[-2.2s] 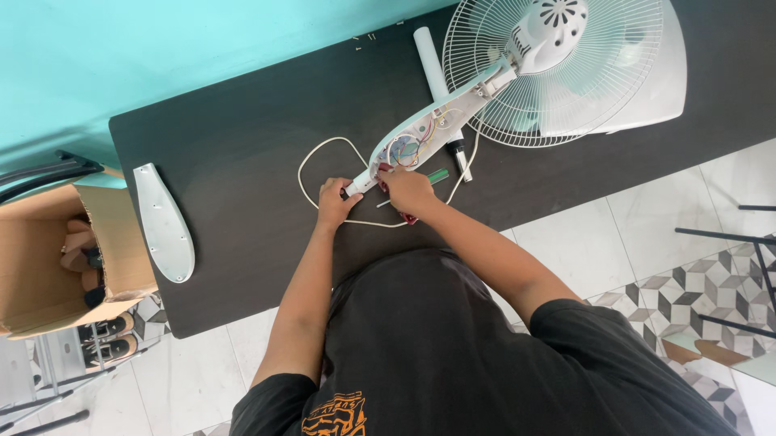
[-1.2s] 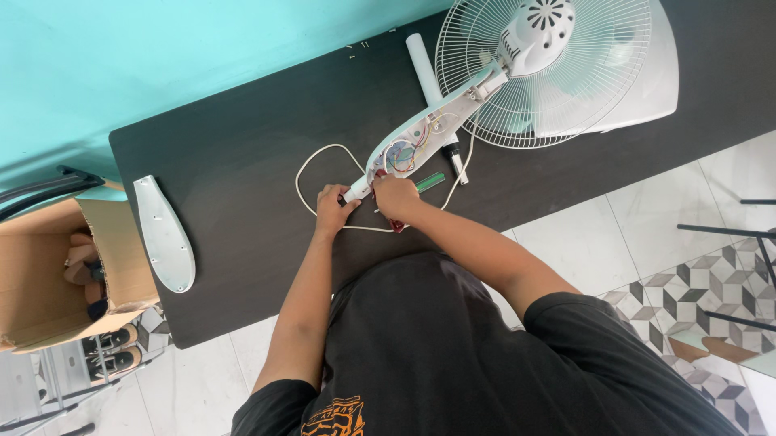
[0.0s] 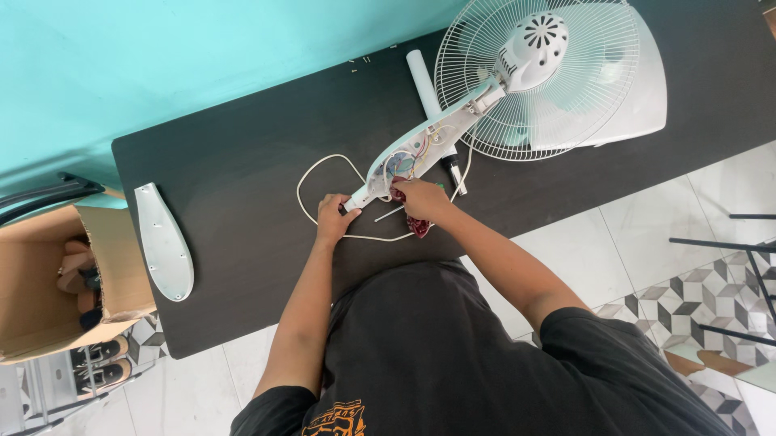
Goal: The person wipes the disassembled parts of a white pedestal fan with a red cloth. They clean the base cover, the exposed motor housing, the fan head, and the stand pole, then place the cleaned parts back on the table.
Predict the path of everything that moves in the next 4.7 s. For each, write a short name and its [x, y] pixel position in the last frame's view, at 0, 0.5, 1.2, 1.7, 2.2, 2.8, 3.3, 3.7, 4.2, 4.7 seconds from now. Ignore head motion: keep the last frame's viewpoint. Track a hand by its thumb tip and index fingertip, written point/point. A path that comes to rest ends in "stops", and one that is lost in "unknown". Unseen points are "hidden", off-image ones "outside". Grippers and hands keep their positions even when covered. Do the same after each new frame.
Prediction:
red cloth: [415, 222] [409, 214] [435, 217] [412, 168] [416, 200] [433, 168] [426, 163] [425, 159] [425, 182] [424, 166]
left hand: [358, 211]/[349, 199] [358, 212]/[349, 200] [357, 212]/[348, 199] [356, 211]/[347, 200] [357, 213]/[348, 202] [360, 213]/[348, 201] [378, 210]/[366, 194] [376, 212]/[358, 188] [375, 215]/[336, 180] [372, 221]/[333, 182]
right hand: [409, 204]/[396, 187] [405, 195]/[394, 182] [423, 195]/[407, 187] [417, 173]/[412, 172] [418, 183]/[415, 174] [442, 183]/[432, 161] [435, 168]/[431, 164] [430, 167]/[429, 163] [428, 168]/[428, 159] [430, 179]/[429, 169]

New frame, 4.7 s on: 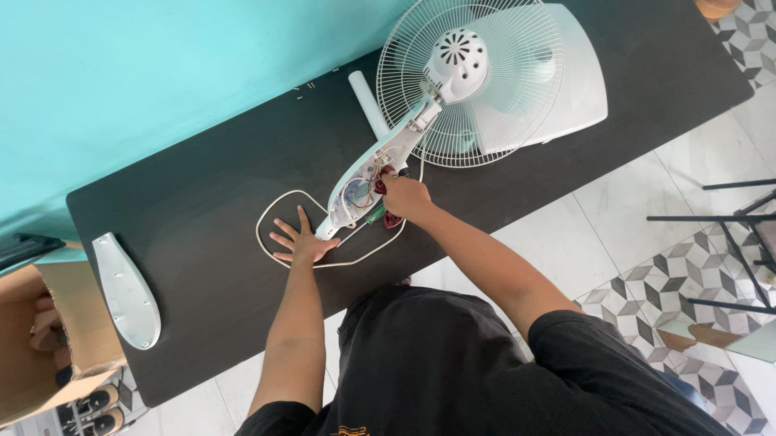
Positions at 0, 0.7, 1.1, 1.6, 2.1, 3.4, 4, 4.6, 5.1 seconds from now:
red cloth: [383, 185] [401, 175] [398, 176] [413, 168] [408, 172] [422, 179] [417, 155] [433, 178] [398, 189]
right hand: [390, 198]/[389, 187] [408, 184]/[402, 171] [405, 182]/[402, 172] [419, 176]/[411, 150] [406, 155]/[407, 147] [411, 157]/[404, 154] [412, 149]/[409, 140] [429, 166]/[417, 154] [401, 196]/[395, 171]

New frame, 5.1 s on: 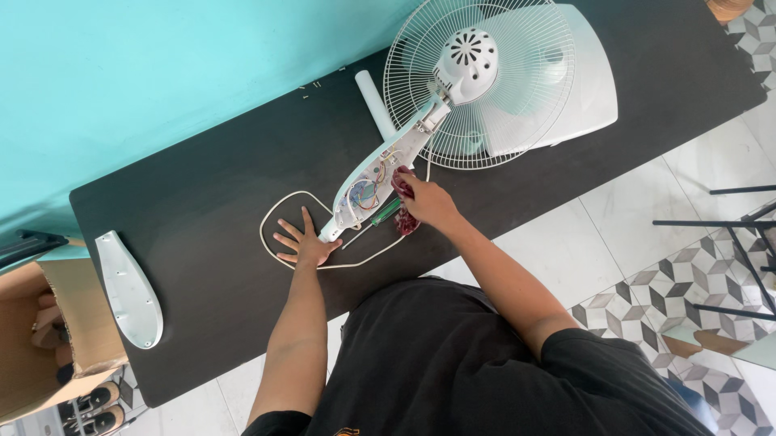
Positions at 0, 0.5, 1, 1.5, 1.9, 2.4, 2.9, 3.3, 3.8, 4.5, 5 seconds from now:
red cloth: [404, 194] [398, 188] [412, 161] [414, 141] [432, 146] [439, 128] [434, 121] [408, 166] [444, 135] [457, 130] [446, 161]
right hand: [406, 200]/[401, 175] [403, 197]/[394, 176] [420, 169]/[410, 141] [422, 161]/[409, 129] [439, 168]/[432, 135] [443, 144]/[439, 111] [438, 127]/[436, 101] [408, 160]/[400, 139] [449, 148]/[446, 114] [467, 139]/[454, 115] [455, 174]/[436, 148]

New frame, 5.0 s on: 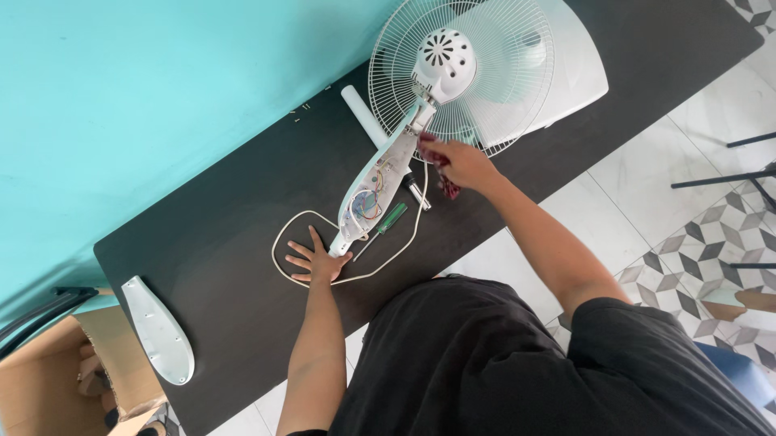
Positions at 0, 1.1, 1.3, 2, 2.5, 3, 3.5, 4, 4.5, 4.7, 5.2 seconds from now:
red cloth: [436, 159] [437, 130] [433, 125] [443, 110] [380, 183] [376, 186] [371, 188] [389, 180] [387, 190] [383, 145] [398, 170]
right hand: [447, 170]/[424, 148] [442, 145]/[431, 115] [440, 138]/[428, 109] [401, 121]/[405, 120] [351, 202]/[352, 197] [400, 132]/[399, 130] [387, 201]/[369, 188] [407, 195]/[392, 180] [405, 196]/[393, 193] [399, 152]/[386, 148] [366, 184]/[367, 179]

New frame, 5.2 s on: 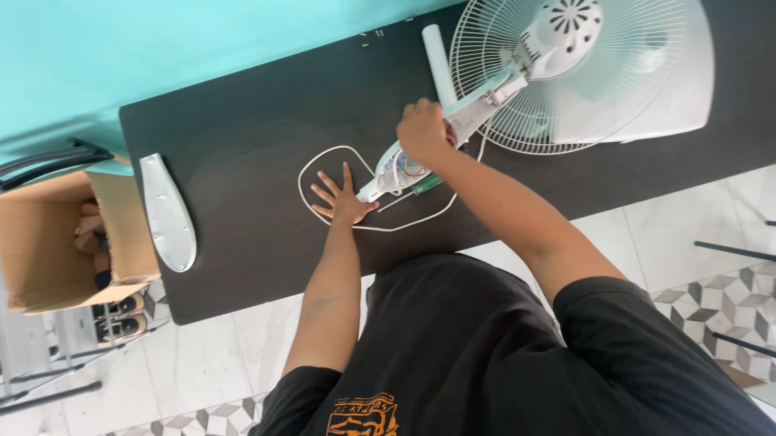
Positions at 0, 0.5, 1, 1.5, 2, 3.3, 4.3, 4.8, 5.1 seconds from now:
red cloth: [449, 131] [354, 196] [468, 73] [395, 130] [462, 77] [417, 164] [460, 156] [477, 147] [431, 192]
left hand: [380, 207]/[343, 164] [361, 206]/[341, 164] [377, 207]/[340, 164] stops
right hand: [411, 134]/[414, 129] [368, 218]/[364, 205] [474, 97]/[468, 90] [401, 150]/[403, 146] [472, 99]/[473, 97] [380, 170]/[380, 161] [465, 153]/[465, 133] [485, 144]/[483, 128] [438, 186]/[433, 173]

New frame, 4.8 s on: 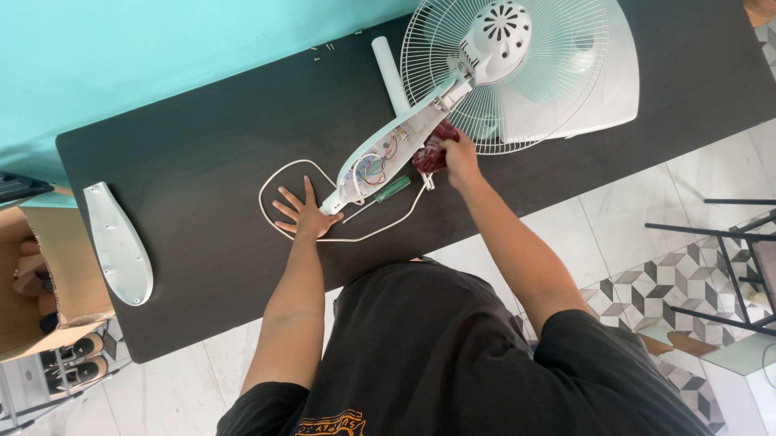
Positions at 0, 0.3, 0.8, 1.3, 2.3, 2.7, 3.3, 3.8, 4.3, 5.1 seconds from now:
red cloth: [434, 149] [396, 196] [491, 86] [490, 9] [430, 150] [451, 180] [459, 175] [534, 50] [511, 114] [519, 107]
left hand: [345, 217]/[304, 179] [345, 217]/[303, 178] [345, 216]/[304, 179] [344, 218]/[303, 179] [344, 220]/[302, 182] [345, 222]/[305, 185] [351, 224]/[312, 185] [352, 221]/[314, 185] [363, 177]/[333, 152] [430, 146]/[423, 106]
right hand: [441, 145]/[438, 130] [401, 189]/[395, 177] [500, 96]/[502, 65] [497, 37]/[487, 16] [441, 164]/[430, 143] [453, 192]/[450, 170] [460, 181]/[457, 170] [542, 53]/[558, 24] [528, 132]/[516, 115] [533, 122]/[529, 119]

